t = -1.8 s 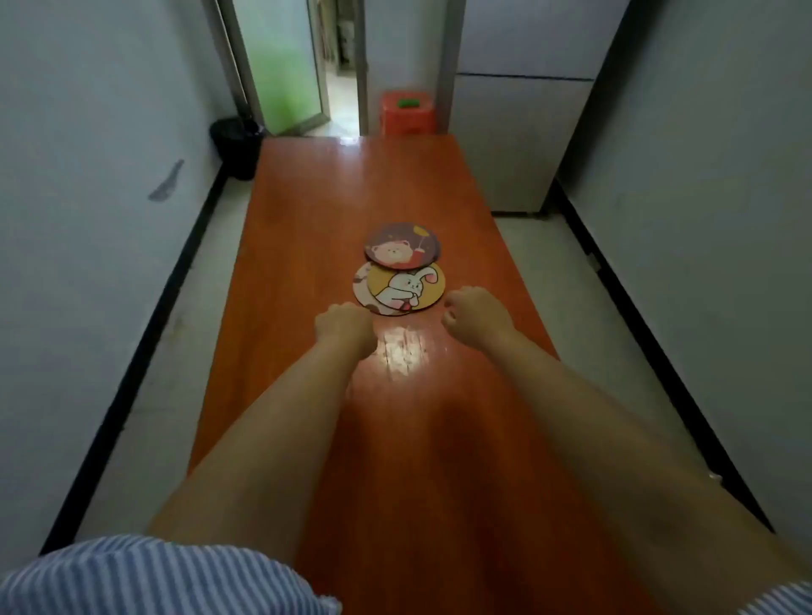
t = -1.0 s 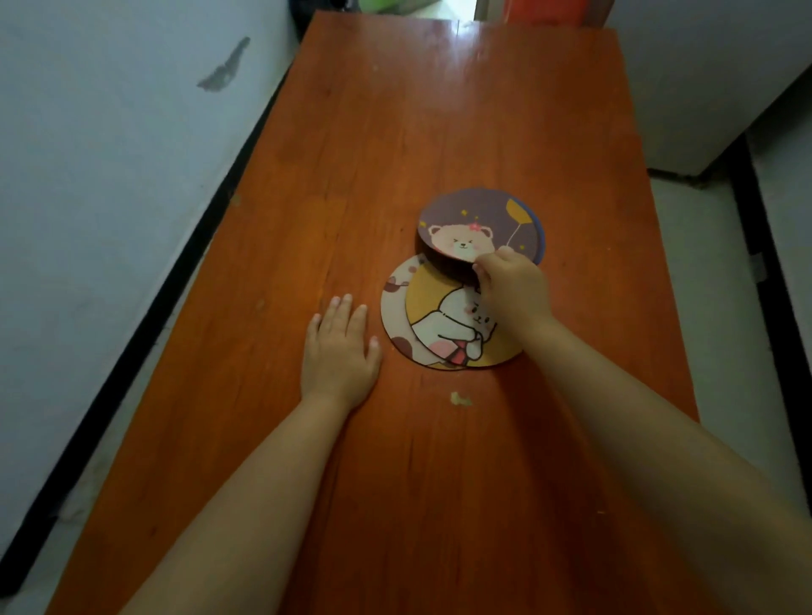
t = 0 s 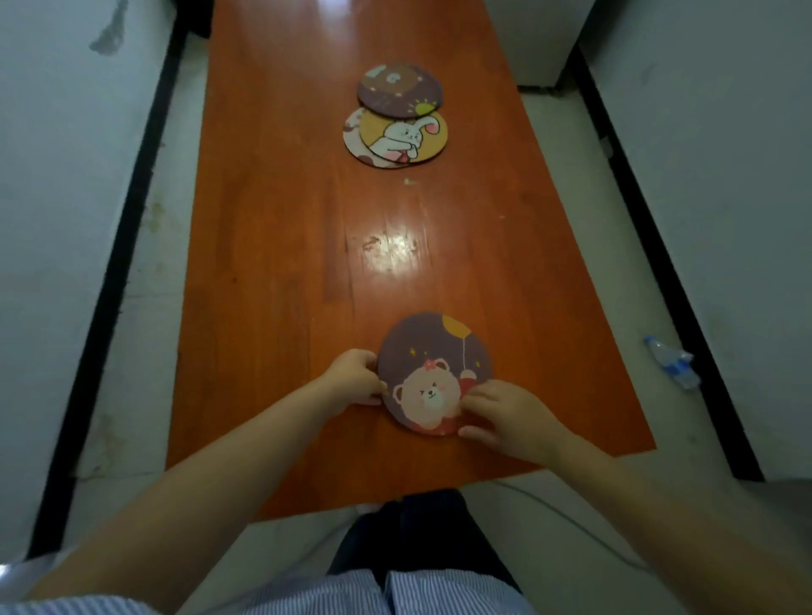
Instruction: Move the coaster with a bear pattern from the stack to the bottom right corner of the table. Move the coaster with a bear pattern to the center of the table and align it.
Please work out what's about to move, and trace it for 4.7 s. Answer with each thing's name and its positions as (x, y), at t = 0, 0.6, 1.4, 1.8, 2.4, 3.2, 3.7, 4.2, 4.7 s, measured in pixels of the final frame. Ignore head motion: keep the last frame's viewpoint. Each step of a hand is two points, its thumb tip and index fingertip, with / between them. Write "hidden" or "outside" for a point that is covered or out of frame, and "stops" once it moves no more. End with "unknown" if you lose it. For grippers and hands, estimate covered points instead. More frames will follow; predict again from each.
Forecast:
purple coaster with pink bear and balloon: (435, 373) (437, 398) (453, 413) stops
brown bear coaster with sun: (398, 91) (398, 91) (398, 91) (398, 91) (398, 91) (404, 90) (378, 94) (295, 152) (277, 184)
left hand: (382, 386)/(390, 381) (382, 392)/(374, 380) (310, 382)/(307, 366) (189, 305)/(203, 287) (233, 197)/(246, 190) (306, 76)/(329, 86) (309, 70)/(332, 82) (265, 132)/(282, 133) (279, 146)/(286, 154)
right hand: (458, 425)/(462, 411) (486, 381)/(491, 379) (388, 411)/(391, 387) (266, 313)/(295, 285) (300, 218)/(312, 242) (400, 94)/(408, 120) (361, 118)/(372, 113) (298, 161)/(317, 181) (277, 219)/(258, 215)

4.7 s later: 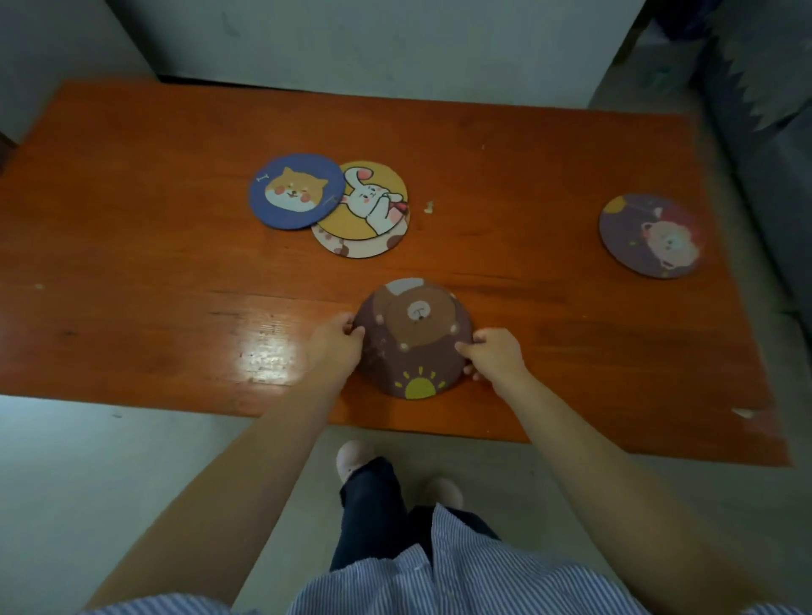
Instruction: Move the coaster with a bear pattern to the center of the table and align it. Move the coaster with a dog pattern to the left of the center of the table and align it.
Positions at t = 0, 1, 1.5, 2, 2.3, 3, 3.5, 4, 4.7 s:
brown bear coaster with sun: (412, 339) (493, 332) (493, 328) (490, 347) (500, 362) stops
blue dog coaster: (297, 190) (297, 190) (297, 190) (297, 190) (297, 190) (297, 190) (316, 192) (289, 201) (204, 315)
left hand: (362, 327)/(362, 327) (420, 360)/(406, 352) (460, 297)/(442, 289) (443, 361)/(442, 365) (453, 367)/(437, 348) (321, 307)/(309, 312) (166, 257)/(160, 233) (148, 259)/(158, 238) (158, 317)/(131, 321)
right hand: (460, 344)/(471, 355) (477, 275)/(451, 266) (528, 341)/(547, 330) (528, 298)/(522, 287) (544, 328)/(540, 317) (436, 281)/(436, 275) (293, 199)/(342, 211) (290, 220)/(305, 210) (244, 330)/(229, 346)

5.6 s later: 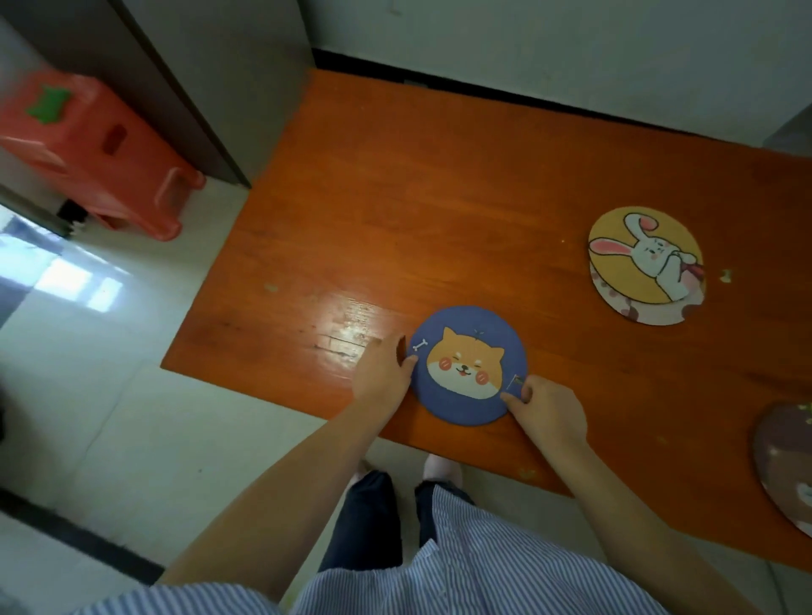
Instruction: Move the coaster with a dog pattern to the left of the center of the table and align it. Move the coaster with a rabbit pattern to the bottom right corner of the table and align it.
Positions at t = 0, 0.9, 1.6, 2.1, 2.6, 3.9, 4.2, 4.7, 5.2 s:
yellow rabbit coaster: (646, 255) (646, 255) (646, 255) (646, 255) (646, 255) (379, 209) (332, 206) (325, 187) (317, 225)
left hand: (413, 349)/(400, 332) (88, 275)/(102, 261) (233, 134)/(249, 132) (345, 144)/(375, 137) (486, 183)/(516, 183) (385, 176)/(408, 188) (368, 168)/(397, 185) (341, 150)/(355, 151) (355, 188)/(363, 197)
right hand: (506, 388)/(528, 407) (219, 235)/(244, 212) (287, 169)/(318, 160) (316, 179)/(337, 198) (500, 225)/(516, 244) (354, 178)/(351, 185) (338, 212)/(360, 240) (324, 215)/(324, 231) (302, 257)/(296, 262)

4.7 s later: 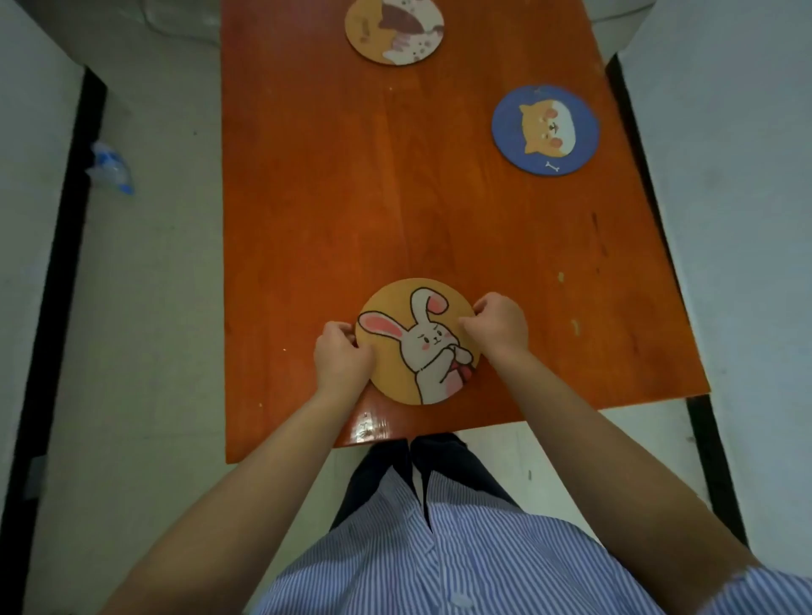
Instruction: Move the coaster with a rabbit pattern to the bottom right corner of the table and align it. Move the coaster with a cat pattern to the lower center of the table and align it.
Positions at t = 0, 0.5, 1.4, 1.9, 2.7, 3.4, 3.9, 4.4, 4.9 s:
yellow rabbit coaster: (417, 341) (475, 320) stops
orange and white Meow cat coaster: (395, 28) (395, 28) (395, 28) (395, 28) (381, 18) outside outside (282, 31) (275, 35)
left hand: (365, 340)/(351, 330) (415, 295)/(415, 289) (261, 255)/(264, 226) (238, 206)/(253, 185) (294, 12)/outside outside outside (284, 11)/(306, 13) (271, 23)/(293, 20)
right hand: (460, 317)/(473, 314) (520, 314)/(527, 319) (297, 235)/(317, 206) (281, 233)/(310, 215) (345, 55)/(367, 50) outside (331, 13)/(356, 31) (305, 76)/(302, 91) (309, 84)/(299, 81)

